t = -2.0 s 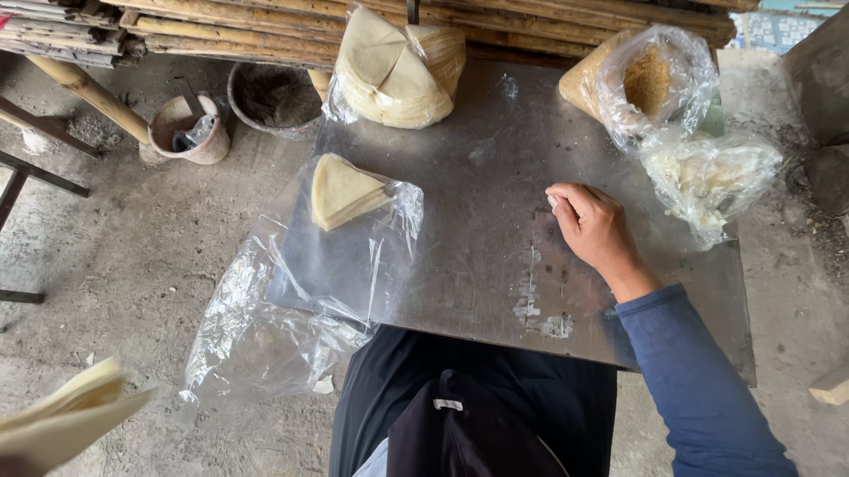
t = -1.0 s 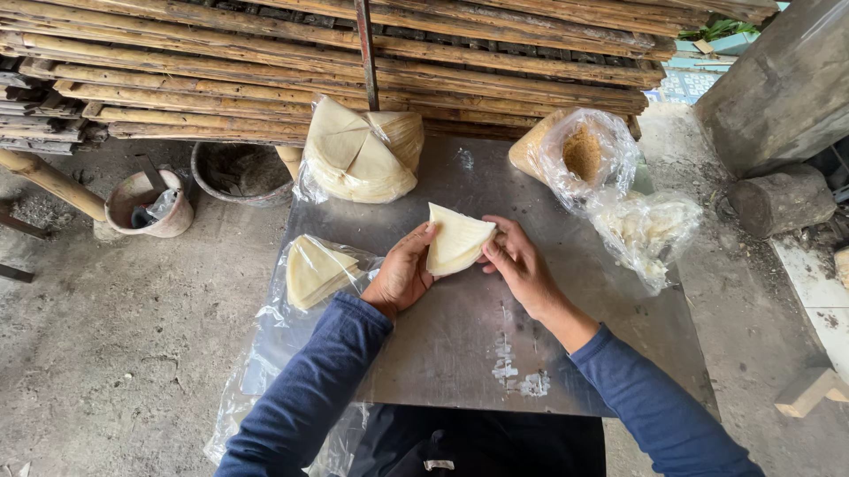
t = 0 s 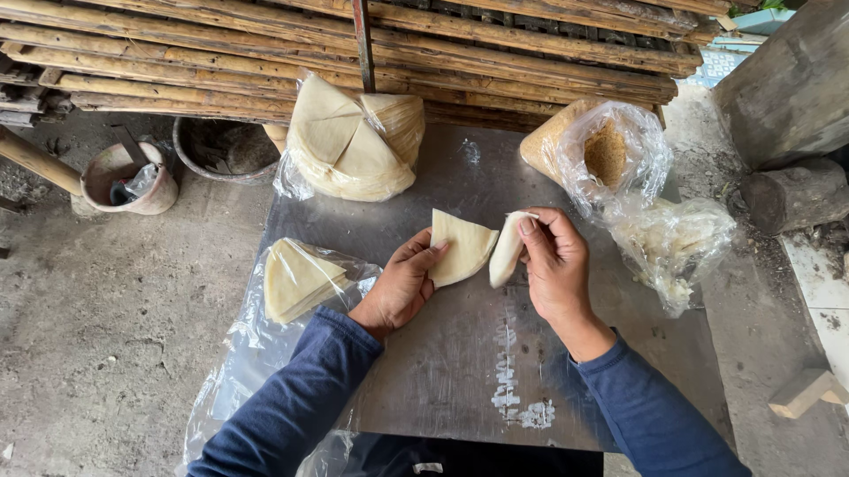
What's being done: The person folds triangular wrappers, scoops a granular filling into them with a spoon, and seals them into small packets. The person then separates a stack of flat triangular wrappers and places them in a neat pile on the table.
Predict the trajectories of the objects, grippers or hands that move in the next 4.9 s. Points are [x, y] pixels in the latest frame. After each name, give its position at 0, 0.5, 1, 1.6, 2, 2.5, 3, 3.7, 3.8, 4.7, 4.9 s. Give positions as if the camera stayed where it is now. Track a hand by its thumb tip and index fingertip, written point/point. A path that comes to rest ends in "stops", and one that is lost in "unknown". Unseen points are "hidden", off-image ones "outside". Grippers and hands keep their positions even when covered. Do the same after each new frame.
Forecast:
handheld stack of triangular wrappers: [459, 246] [460, 252] [456, 246] [453, 245] [460, 248] [459, 242] [458, 245] [453, 259] [451, 261] [433, 251] [436, 251]
single thin triangular wrapper: hidden hidden hidden hidden hidden hidden hidden [467, 246] [480, 246] [457, 163] [452, 170]
left hand: [443, 243]/[457, 231] [436, 236]/[462, 237] [449, 247]/[457, 235] [439, 243]/[449, 230] [444, 251]/[428, 220] [423, 243]/[455, 237] [453, 254]/[466, 239] [456, 256]/[457, 255] [450, 255]/[452, 253] [428, 246]/[431, 246] [432, 247]/[433, 245]
right hand: [524, 223]/[518, 216] [487, 237]/[492, 218] [477, 251]/[494, 217] [475, 260]/[499, 219] [470, 265]/[488, 225] [468, 264]/[479, 235] [481, 257]/[476, 245] [479, 255]/[480, 248] [493, 244]/[490, 241] [466, 174]/[462, 167] [460, 189]/[453, 181]

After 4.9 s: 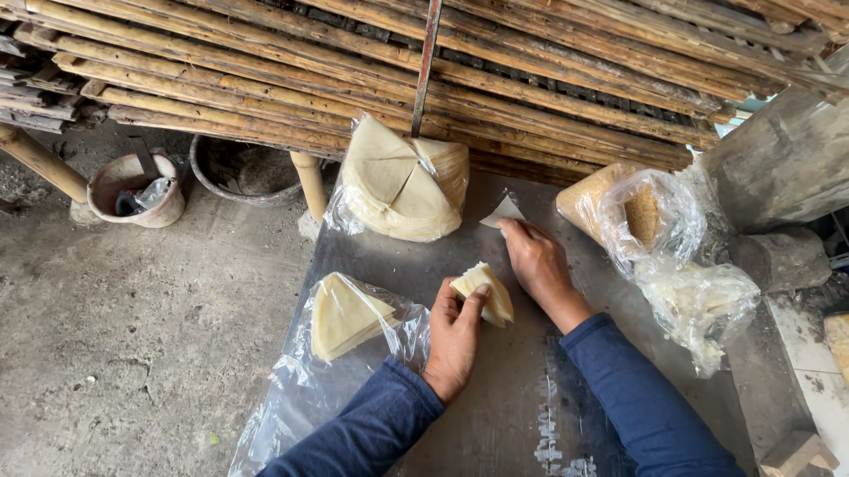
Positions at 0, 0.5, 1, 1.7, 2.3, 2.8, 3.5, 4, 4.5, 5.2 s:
handheld stack of triangular wrappers: [486, 291] [491, 292] [494, 283] [493, 288] [496, 297] [505, 299] [501, 312] [501, 313] [500, 306] [504, 306]
single thin triangular wrapper: hidden hidden hidden hidden [522, 297] [538, 248] [503, 223] [504, 225] stops
left hand: [483, 288]/[482, 285] [488, 289]/[488, 287] [491, 293]/[499, 285] [504, 301]/[500, 290] [499, 294]/[497, 292] [491, 295]/[490, 290] [501, 308]/[500, 303] [502, 307]/[499, 302] [501, 302]/[500, 298] [504, 304]/[505, 298]
right hand: [507, 232]/[501, 224] [503, 235]/[498, 221] [512, 302]/[514, 282] [513, 307]/[517, 292] [529, 288]/[524, 286] [557, 227]/[552, 218] [513, 240]/[501, 229] [511, 245]/[500, 234] [522, 250]/[515, 240] [530, 297]/[527, 289]

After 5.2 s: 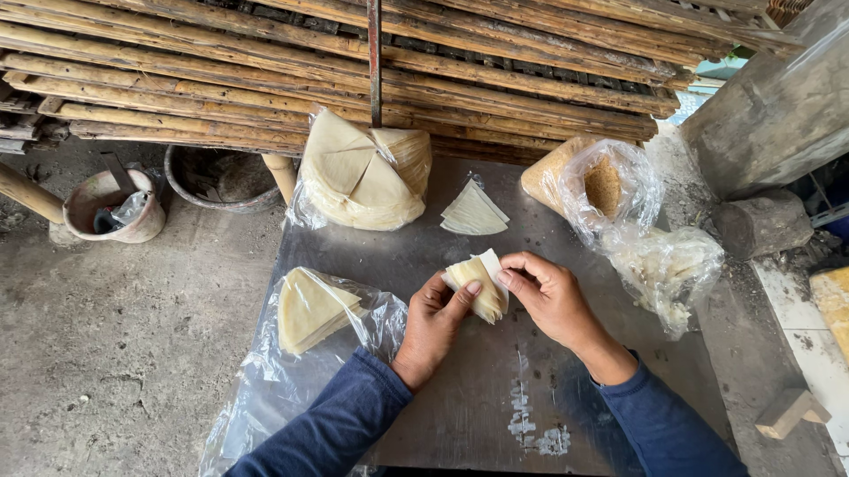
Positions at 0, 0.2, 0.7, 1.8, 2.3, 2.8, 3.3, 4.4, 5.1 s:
handheld stack of triangular wrappers: [476, 288] [476, 293] [484, 304] [479, 299] [480, 301] [480, 309] [482, 310] [483, 309] [476, 285]
single thin triangular wrapper: [492, 269] [498, 264] [519, 177] [477, 219] stops
single thin triangular wrapper: hidden hidden hidden hidden [496, 271] [525, 224] [487, 226] [470, 227] [477, 230]
left hand: [475, 285]/[478, 279] [468, 286]/[474, 280] [471, 297]/[483, 289] [472, 293]/[480, 286] [481, 293]/[484, 291] [479, 296]/[487, 293] [481, 299]/[488, 295] [480, 297]/[487, 294] [466, 288]/[480, 278]
right hand: [501, 276]/[498, 269] [508, 263]/[502, 260] [533, 172]/[530, 170] [506, 233]/[499, 220] [502, 289]/[495, 278] [538, 204]/[527, 200] [497, 199]/[493, 193] [479, 245]/[472, 225] [487, 298]/[486, 268]

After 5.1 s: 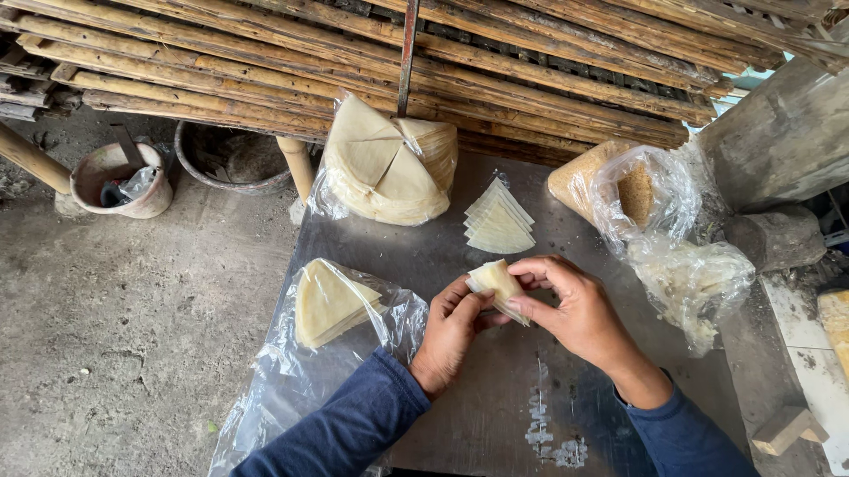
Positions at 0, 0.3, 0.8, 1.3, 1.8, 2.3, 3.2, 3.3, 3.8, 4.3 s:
handheld stack of triangular wrappers: [497, 288] [494, 288] [492, 294] [491, 296] [489, 301] [490, 302] [482, 298] [484, 290] [489, 281] [491, 280]
single thin triangular wrapper: hidden hidden [512, 285] [506, 279] [546, 187] [489, 237] stops
right hand: [509, 301]/[510, 271] [515, 293]/[514, 273] [519, 283]/[517, 275] [514, 284]/[507, 274] [551, 195]/[549, 191] [505, 253]/[495, 233] [503, 266]/[490, 243] [498, 268]/[491, 249] [517, 271]/[511, 254] [512, 286]/[510, 269]

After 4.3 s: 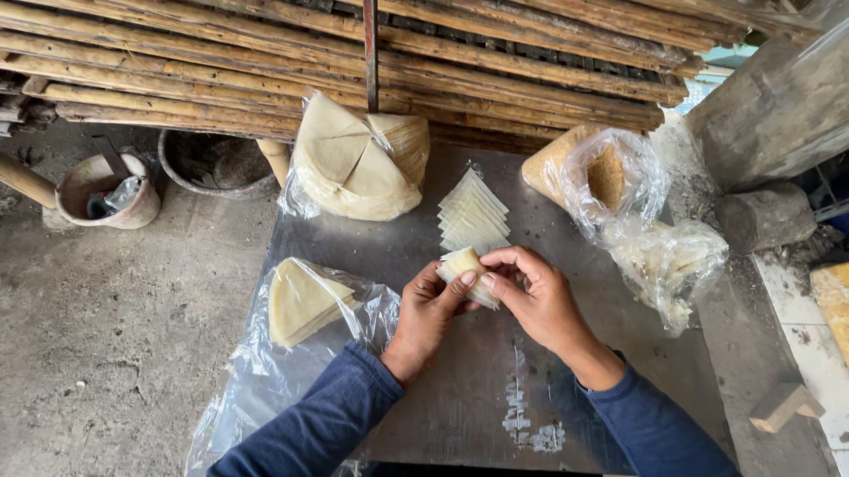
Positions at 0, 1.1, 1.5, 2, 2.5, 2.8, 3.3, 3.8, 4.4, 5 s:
handheld stack of triangular wrappers: [467, 274] [466, 284] [464, 286] [474, 296] [471, 304] [482, 315] [484, 320] [484, 319] [478, 289] [479, 292]
single thin triangular wrapper: hidden [480, 274] [478, 268] [505, 270] [547, 166] [469, 240] [461, 241] [462, 243] [476, 245] [476, 245]
left hand: [468, 276]/[472, 270] [462, 273]/[465, 275] [464, 275]/[464, 274] [470, 285]/[469, 285] [476, 293]/[474, 293] [490, 308]/[490, 303] [493, 314]/[492, 306] [492, 311]/[492, 303] [481, 288]/[483, 281] [484, 290]/[485, 281]
right hand: [487, 279]/[485, 262] [487, 280]/[482, 279] [489, 274]/[484, 273] [510, 256]/[505, 250] [547, 163]/[546, 161] [487, 236]/[481, 224] [478, 256]/[469, 239] [473, 264]/[465, 246] [494, 309]/[496, 274] [503, 284]/[497, 279]

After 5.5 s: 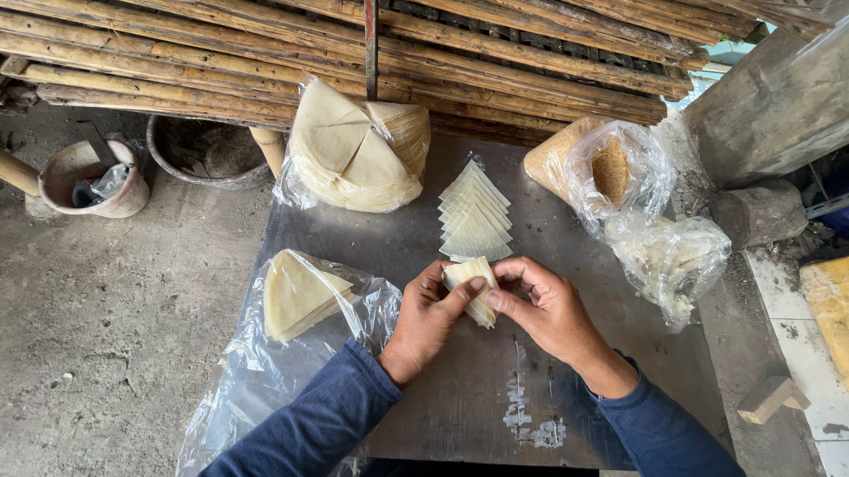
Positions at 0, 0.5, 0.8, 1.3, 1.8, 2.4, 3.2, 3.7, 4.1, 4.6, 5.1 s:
handheld stack of triangular wrappers: [472, 289] [485, 310] [500, 337] [510, 380] [508, 383] [506, 378] [474, 281] [481, 322] [495, 385] stops
single thin triangular wrapper: [488, 280] [533, 252] [560, 239] [516, 189] [460, 251] [466, 252] [472, 248] stops
single thin triangular wrapper: hidden hidden hidden hidden hidden hidden [488, 267] [516, 247] [487, 249] [464, 260] [461, 263]
left hand: [477, 282]/[475, 274] [480, 302]/[487, 300] [502, 336]/[511, 325] [517, 379]/[531, 371] [516, 383]/[531, 369] [514, 374]/[529, 362] [474, 275]/[479, 264] [483, 313]/[491, 304] [505, 386]/[520, 376] stops
right hand: [492, 296]/[488, 281] [556, 231]/[551, 225] [574, 223]/[564, 216] [537, 188]/[534, 182] [479, 259]/[471, 246] [471, 273]/[469, 253] [492, 280]/[489, 266] [535, 241]/[530, 238] [496, 244]/[492, 232] [476, 279]/[466, 262] [465, 285]/[461, 263]

